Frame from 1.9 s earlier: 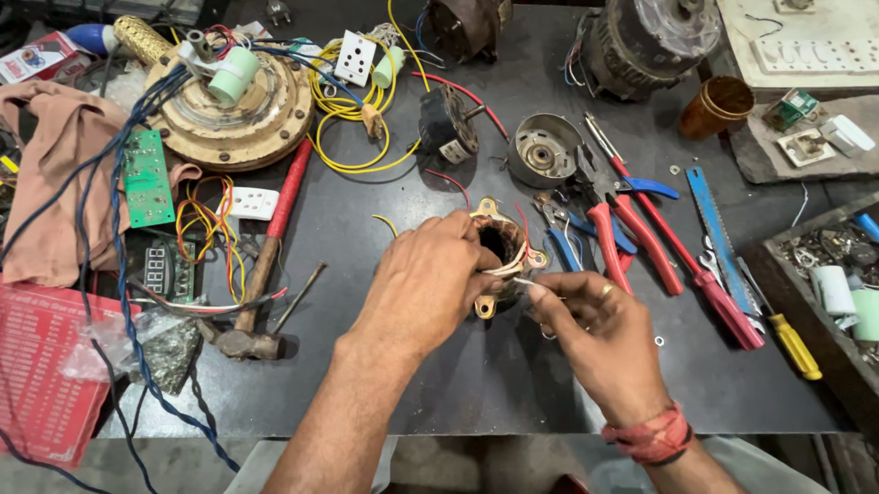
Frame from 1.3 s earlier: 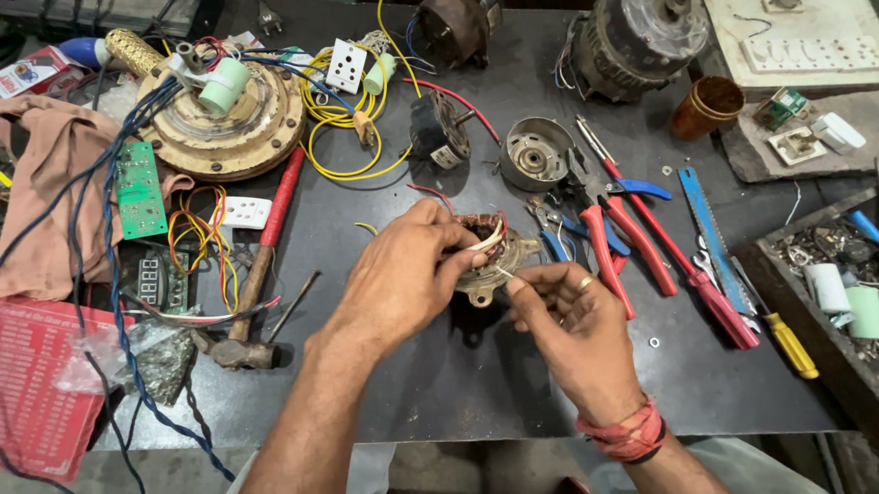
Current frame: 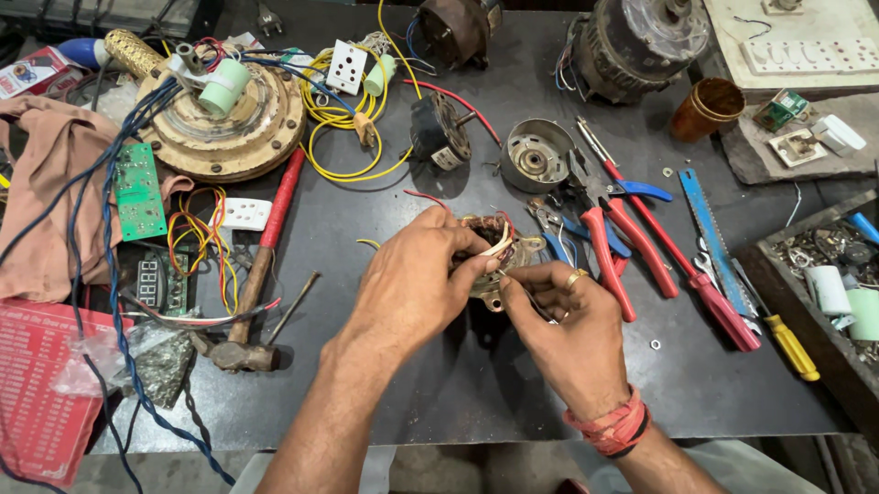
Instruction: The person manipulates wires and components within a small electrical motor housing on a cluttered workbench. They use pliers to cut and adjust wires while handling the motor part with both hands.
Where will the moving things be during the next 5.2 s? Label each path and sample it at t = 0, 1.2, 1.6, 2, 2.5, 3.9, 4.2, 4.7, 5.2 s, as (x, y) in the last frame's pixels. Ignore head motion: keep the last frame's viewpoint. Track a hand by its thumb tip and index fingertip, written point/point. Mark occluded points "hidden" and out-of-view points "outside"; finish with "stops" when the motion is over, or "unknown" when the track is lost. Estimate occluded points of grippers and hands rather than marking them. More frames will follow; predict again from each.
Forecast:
white binding string: (505, 277) (501, 295) (497, 299) (493, 298) (506, 304) (515, 296) (508, 299) (504, 293) (502, 292)
left hand: (488, 264)/(481, 253) (490, 295)/(490, 250) (490, 297)/(491, 263) (490, 296)/(494, 273) (493, 296)/(494, 276) (482, 317)/(485, 262) (477, 318)/(485, 259) (491, 318)/(489, 245) (491, 292)/(482, 243)
right hand: (507, 290)/(508, 280) (507, 303)/(509, 296) (504, 303)/(513, 299) (503, 303)/(513, 295) (503, 317)/(520, 287) (524, 305)/(533, 276) (507, 309)/(516, 301) (507, 301)/(513, 300) (506, 301)/(509, 296)

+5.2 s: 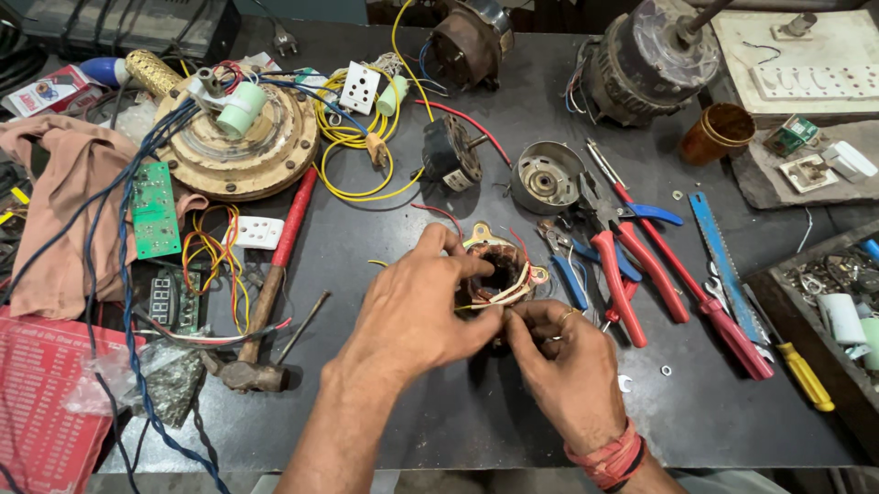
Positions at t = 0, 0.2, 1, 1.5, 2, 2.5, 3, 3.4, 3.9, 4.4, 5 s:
white binding string: (505, 312) (502, 313) (506, 312) (515, 317) (544, 320) (543, 319) (531, 309) (532, 306) (541, 345) (540, 350) (539, 341)
left hand: (495, 313)/(486, 264) (505, 263)/(489, 267) (492, 284)/(484, 271) (500, 281)/(486, 272) (503, 288)/(492, 274) (504, 280)/(494, 276) (506, 273)/(488, 283) (498, 293)/(496, 280) (493, 289)/(493, 281) (492, 281)/(490, 273) (492, 272)/(485, 266)
right hand: (509, 320)/(513, 316) (508, 323)/(510, 319) (509, 320)/(513, 321) (508, 331)/(518, 323) (519, 320)/(519, 314) (514, 307)/(515, 303) (512, 307)/(516, 307) (512, 303)/(515, 302) (520, 303)/(515, 300) (522, 303)/(521, 298) (525, 300)/(528, 306)

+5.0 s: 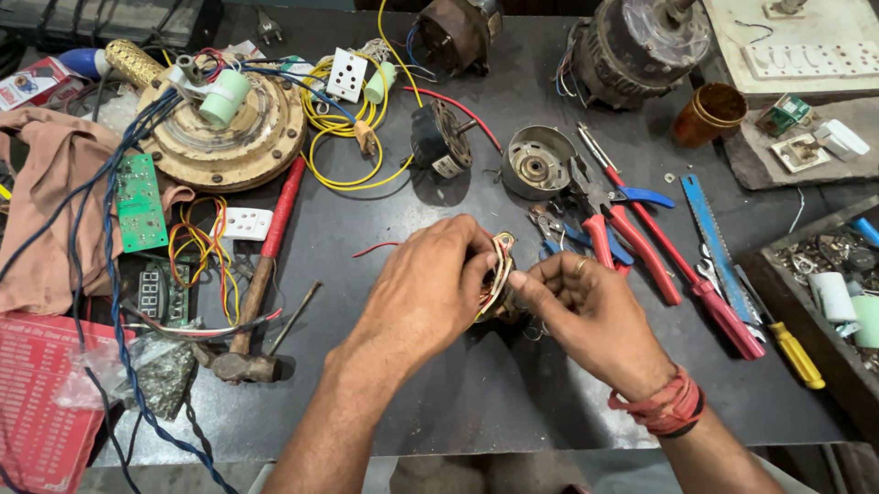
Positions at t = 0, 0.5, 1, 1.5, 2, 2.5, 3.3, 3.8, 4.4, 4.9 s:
white binding string: (533, 327) (517, 271) (513, 246) (512, 252) (525, 288) (519, 330) (509, 335) (509, 338) (517, 337) (519, 340)
left hand: (485, 258)/(479, 252) (502, 256)/(492, 250) (509, 263)/(500, 252) (516, 269)/(492, 247) (509, 268)/(503, 262) (512, 268)/(501, 264) (504, 258)/(497, 256) (502, 263)/(499, 255) (503, 274)/(498, 260) (497, 273)/(501, 261)
right hand: (519, 286)/(523, 292) (521, 267)/(520, 278) (523, 242)/(530, 270) (524, 237)/(521, 244) (540, 296)/(538, 297) (554, 295)/(552, 283) (526, 275)/(515, 269) (522, 276)/(514, 261) (519, 270)/(522, 259) (528, 260)/(520, 246)

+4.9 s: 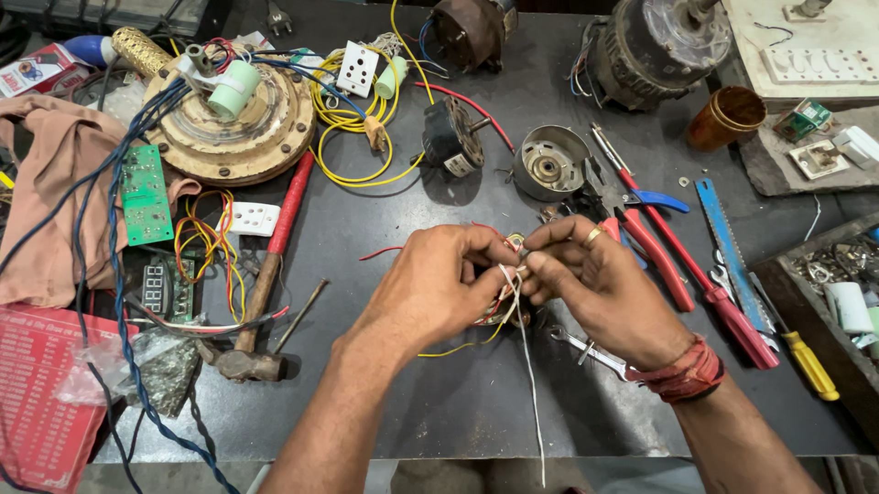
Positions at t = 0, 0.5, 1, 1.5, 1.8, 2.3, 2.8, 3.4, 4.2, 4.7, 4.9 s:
white binding string: (526, 346) (518, 346) (516, 345) (522, 345) (518, 345) (513, 346) (516, 344) (525, 342) (482, 240) (437, 272) (442, 266)
left hand: (505, 277)/(508, 265) (507, 272)/(505, 261) (491, 276)/(503, 264) (500, 268)/(501, 257) (500, 268)/(501, 260) (501, 266)/(501, 263) (485, 271)/(487, 264) (482, 268)/(481, 258) (497, 212)/(485, 247) (352, 219)/(342, 179) (480, 281)/(487, 252)
right hand: (536, 264)/(528, 249) (520, 290)/(531, 261) (525, 293)/(538, 280) (531, 289)/(547, 282) (532, 283)/(538, 262) (519, 293)/(519, 275) (529, 299)/(524, 291) (536, 297)/(538, 290) (531, 295)/(526, 278) stops

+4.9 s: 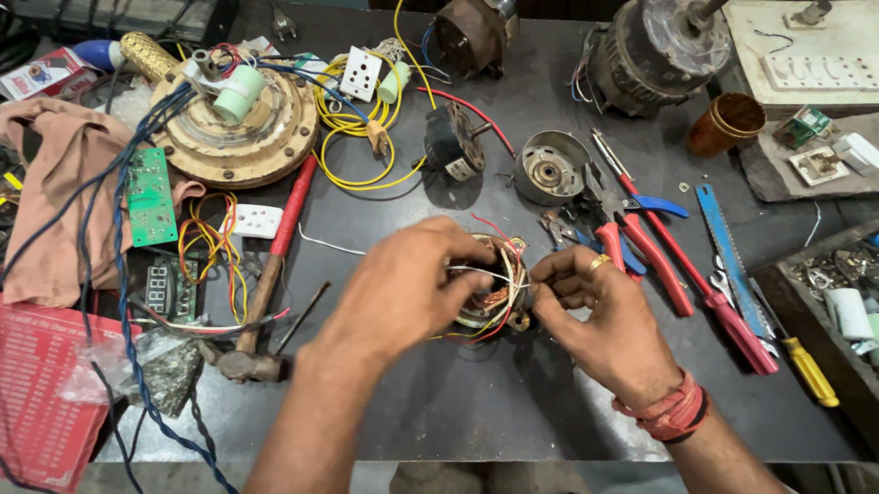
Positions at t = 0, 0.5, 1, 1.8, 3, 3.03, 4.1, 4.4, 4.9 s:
white binding string: (446, 268) (381, 259) (389, 264) (475, 275) (479, 268) stops
left hand: (484, 283)/(491, 254) (492, 279)/(495, 267) (505, 281)/(504, 271) (506, 290)/(500, 279) (501, 283)/(490, 275) (503, 282)/(490, 274) (486, 261)/(466, 260) (490, 265)/(474, 260) (489, 266)/(466, 266)
right hand: (533, 293)/(532, 281) (534, 295)/(536, 280) (534, 308)/(532, 287) (524, 311)/(515, 310) (530, 303)/(525, 320) (530, 305)/(526, 321) (510, 301)/(511, 292) (510, 301)/(512, 287) (516, 303)/(515, 293)

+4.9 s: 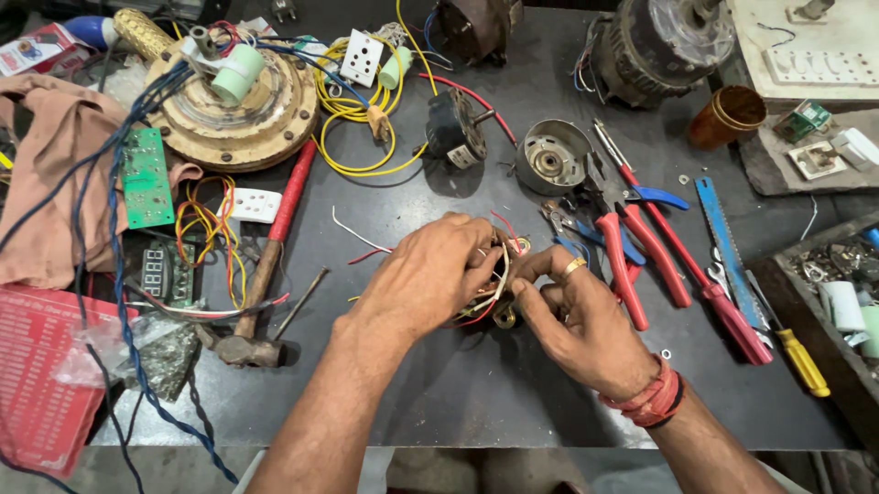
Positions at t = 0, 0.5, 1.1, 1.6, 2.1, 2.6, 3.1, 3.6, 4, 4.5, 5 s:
white binding string: (481, 254) (470, 255) (466, 264) (462, 265) (470, 258) (477, 259) (472, 245) (497, 234) (505, 241) (503, 241) (508, 255)
left hand: (494, 258)/(472, 257) (492, 262)/(475, 261) (494, 275)/(474, 277) (489, 273)/(473, 273) (479, 276)/(479, 262) (487, 271)/(488, 254) (498, 264)/(484, 256) (500, 263)/(483, 246) (499, 290)/(494, 274) (501, 292)/(498, 277) (506, 295)/(502, 284)
right hand: (521, 295)/(520, 286) (519, 281)/(519, 271) (539, 268)/(522, 253) (515, 320)/(505, 288) (518, 286)/(512, 273) (518, 287)/(514, 274) (513, 286)/(504, 271) (519, 279)/(506, 265) (519, 282)/(510, 266) (522, 278)/(511, 266) (532, 290)/(528, 244)

